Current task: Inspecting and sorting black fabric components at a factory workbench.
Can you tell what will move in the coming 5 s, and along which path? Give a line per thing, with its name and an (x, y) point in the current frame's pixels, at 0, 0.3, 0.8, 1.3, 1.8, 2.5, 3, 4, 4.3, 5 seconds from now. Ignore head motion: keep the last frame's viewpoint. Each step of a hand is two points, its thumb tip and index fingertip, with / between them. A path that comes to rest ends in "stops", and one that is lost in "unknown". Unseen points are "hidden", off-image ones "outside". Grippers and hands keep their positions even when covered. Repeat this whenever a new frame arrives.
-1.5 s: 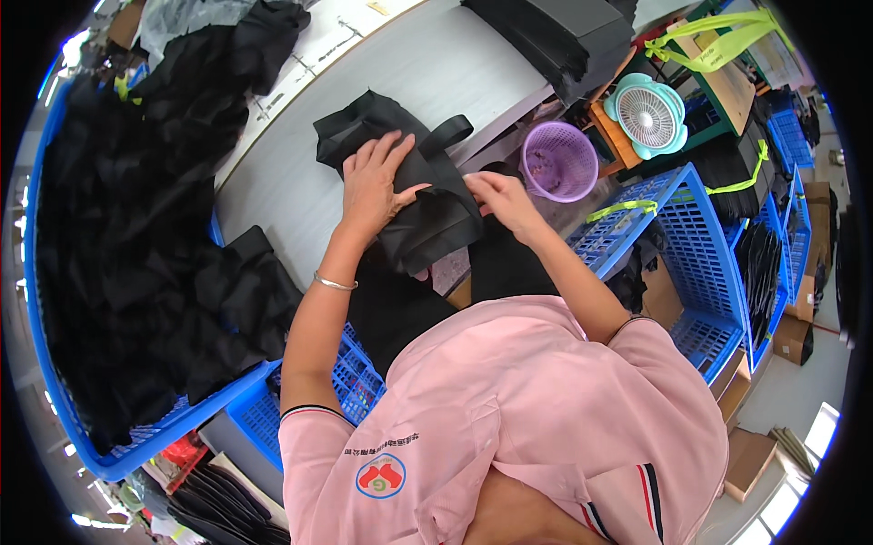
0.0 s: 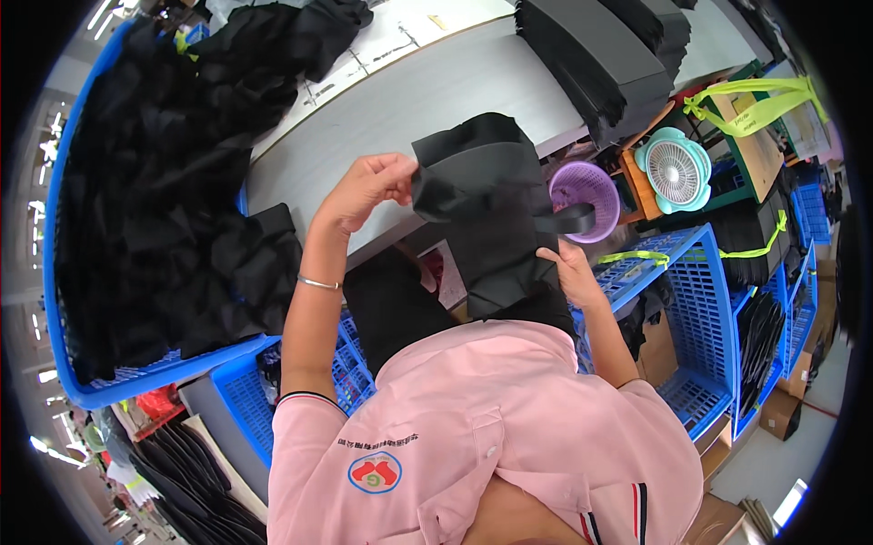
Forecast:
black fabric sleeve with strap loop: (494, 211) (503, 220) (507, 241) (644, 334) (648, 323) stops
soft black fabric sleeve with strap loop: (265, 256) (265, 256) (265, 256) (265, 256) (265, 256) (273, 249) (445, 173) (360, 108) (335, 108) (307, 110)
left hand: (416, 161)/(412, 180) (411, 176)/(405, 184) (468, 155)/(463, 156) outside outside (267, 239)/(243, 230) (431, 197)/(435, 172) (358, 104)/(349, 114) (341, 109)/(332, 113) (309, 118)/(315, 113)
right hand: (537, 254)/(526, 242) (568, 251)/(555, 240) (569, 270)/(557, 256) (649, 364)/(651, 357) (654, 338)/(655, 337) (463, 279)/(463, 272) (462, 213)/(481, 165) (571, 326)/(570, 322) (560, 321)/(559, 317) (553, 324)/(563, 317)

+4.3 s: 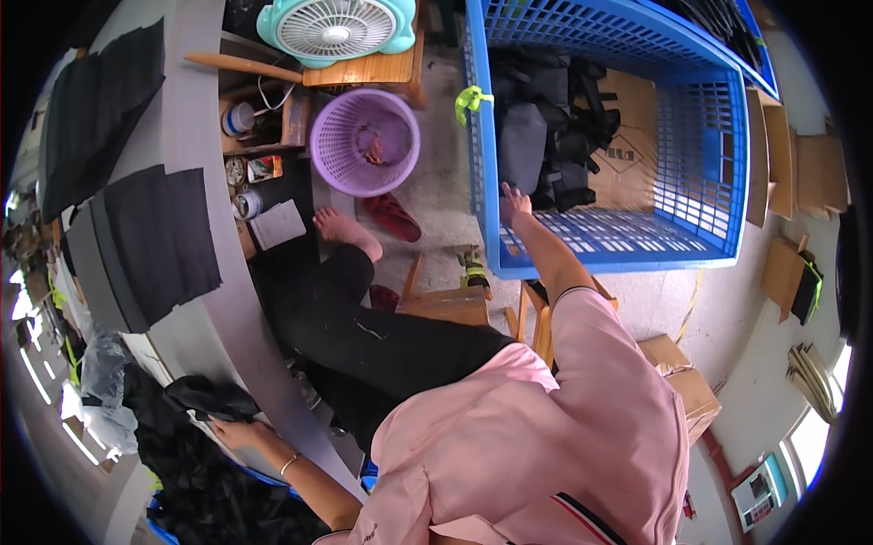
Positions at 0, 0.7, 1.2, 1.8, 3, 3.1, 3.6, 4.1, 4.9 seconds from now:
black fabric sleeve with strap loop: (521, 150) (521, 150) (521, 150) (540, 136) (294, 432) (293, 455) (299, 457) (295, 429) (547, 197)
soft black fabric sleeve with strap loop: (210, 398) (210, 408) (210, 410) (203, 421) (196, 413) stops
left hand: (210, 414)/(213, 411) (216, 422)/(213, 415) (212, 422)/(211, 415) (201, 445)/(207, 441) (326, 442)/(320, 434) (326, 447)/(321, 439) (331, 454)/(317, 443) (310, 438)/(306, 420) (377, 407)/(366, 373)
right hand: (504, 211)/(500, 204) (504, 215)/(507, 193) (493, 189)/(485, 169) (526, 180)/(526, 178) (300, 430)/(293, 415) (278, 431)/(274, 419) (250, 425)/(264, 418) (290, 425)/(280, 385) (574, 196)/(573, 179)

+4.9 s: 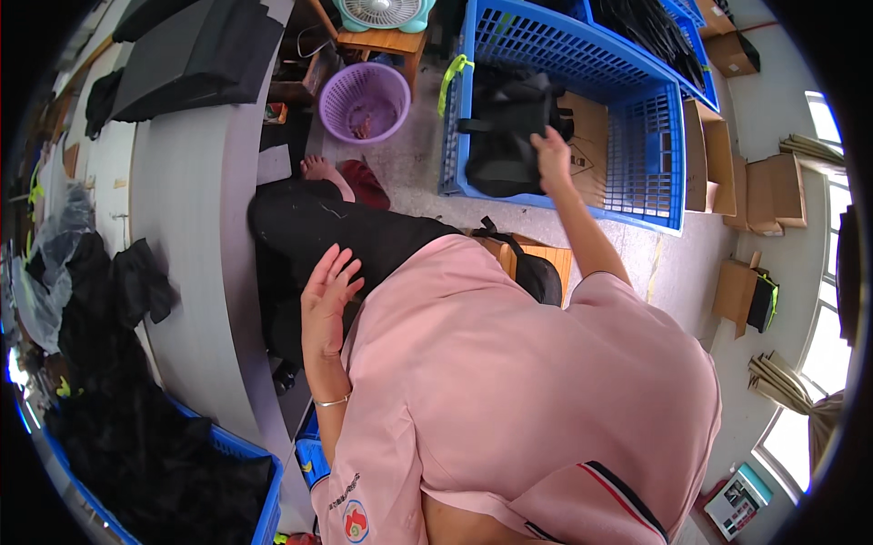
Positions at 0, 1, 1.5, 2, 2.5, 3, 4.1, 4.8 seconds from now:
soft black fabric sleeve with strap loop: (140, 283) (140, 275) (158, 290) (187, 288) (193, 298) (230, 277) (196, 286) (224, 326)
left hand: (344, 270)/(336, 246) (190, 265)/(169, 270) (204, 319)/(172, 346) (208, 294)/(200, 293) (236, 309)/(233, 308) (203, 308)/(196, 306) (162, 313)/(167, 308) (177, 335)/(183, 332)
right hand: (528, 134)/(528, 124) (255, 230)/(236, 232) (196, 274)/(188, 273) (233, 290)/(239, 288) (215, 296)/(199, 295) (180, 298)/(169, 280) (206, 313)/(199, 306) (196, 299)/(196, 291)

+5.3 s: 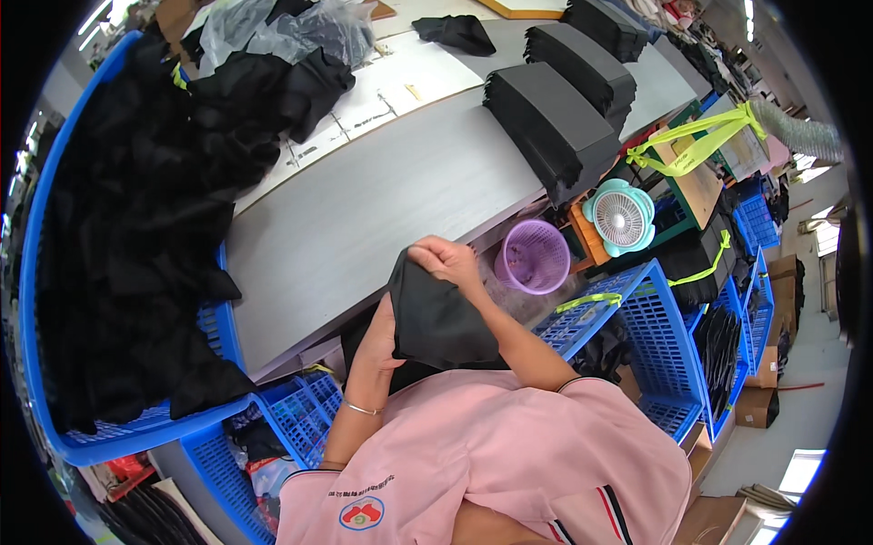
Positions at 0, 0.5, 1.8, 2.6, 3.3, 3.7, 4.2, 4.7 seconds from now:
soft black fabric sleeve with strap loop: (436, 316) (422, 367) (374, 312) (361, 204) (344, 200) (352, 189) (358, 195) (372, 202)
left hand: (403, 285)/(426, 278) (394, 289)/(405, 275) (397, 322)/(390, 292) (343, 284)/(338, 271) (381, 246)/(375, 223) (421, 234)/(408, 211) (419, 236)/(410, 220) (386, 241)/(378, 237)
right hand: (413, 252)/(412, 255) (377, 383)/(373, 384) (416, 278)/(417, 250) (434, 171)/(437, 157) (402, 225)/(408, 220) (395, 226)/(398, 210) (397, 232)/(400, 214) (428, 212)/(413, 208)

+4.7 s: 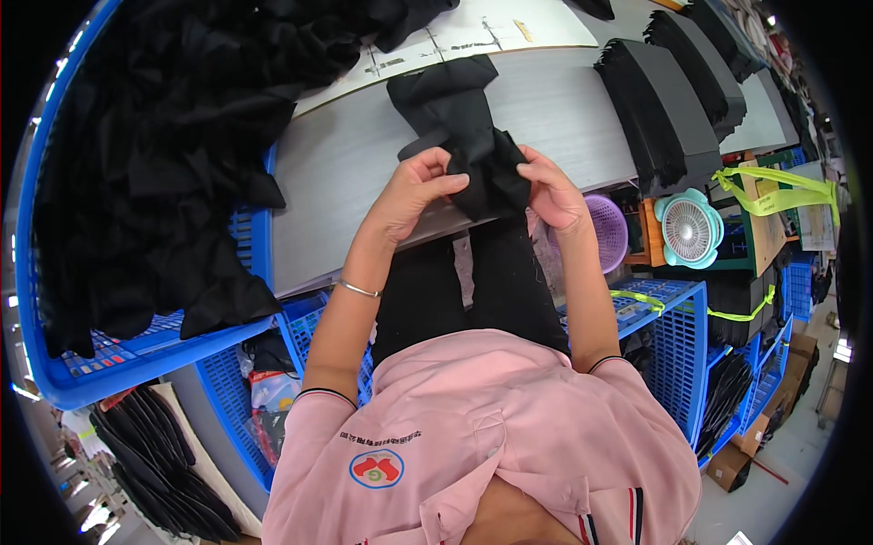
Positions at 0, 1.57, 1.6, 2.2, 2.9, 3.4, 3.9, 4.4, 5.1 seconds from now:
soft black fabric sleeve with strap loop: (461, 134) (452, 107) (454, 106) (456, 108) (456, 108) (456, 108) (452, 101) (494, 154) (525, 179)
dark grey stiffener panel: (674, 101) (674, 101) (674, 101) (651, 121) (496, 246) (515, 237) (496, 198) hidden hidden
left hand: (468, 181)/(459, 173) (475, 119)/(463, 105) (475, 123)/(463, 103) (519, 199)/(536, 190) (479, 235)/(522, 217) (470, 204)/(464, 187) (461, 164)/(469, 133) (512, 253)/(542, 229) (495, 267)/(498, 268)
right hand: (518, 162)/(501, 152) (544, 163)/(555, 140) (575, 149)/(591, 128) (634, 160)/(635, 155) (527, 298)/(526, 297) (527, 277)/(533, 243) (518, 236)/(519, 194) (499, 196)/(492, 192) (545, 185)/(531, 178)

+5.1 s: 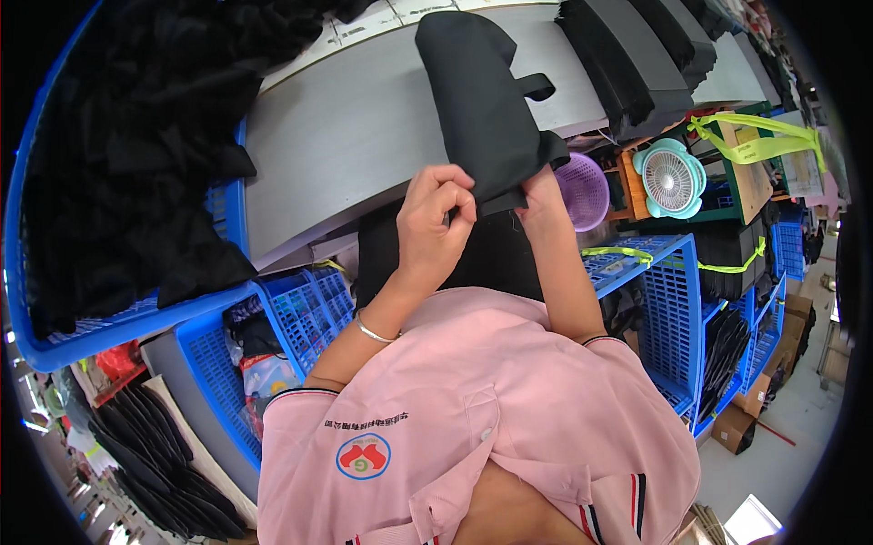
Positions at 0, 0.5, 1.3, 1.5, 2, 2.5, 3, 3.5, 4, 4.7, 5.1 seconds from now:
soft black fabric sleeve with strap loop: (482, 112) (469, 114) (473, 114) (471, 112) (462, 115) (460, 122) (454, 123) (465, 101) (465, 105) (429, 91) (431, 94)
left hand: (464, 208)/(466, 205) (470, 215)/(479, 187) (469, 217)/(473, 213) (481, 221)/(477, 227) (472, 202)/(465, 178) (455, 210)/(458, 193) (470, 214)/(460, 163) (424, 192)/(412, 159) (439, 195)/(452, 196) (413, 177)/(390, 165) (410, 179)/(404, 171)
right hand: (510, 128)/(496, 124) (504, 128)/(487, 124) (505, 126)/(491, 121) (504, 121)/(488, 119) (504, 126)/(480, 121) (503, 136)/(481, 126) (499, 147)/(468, 140) (459, 120)/(451, 107) (446, 180)/(448, 162) (419, 160)/(422, 151) (418, 171)/(422, 150)

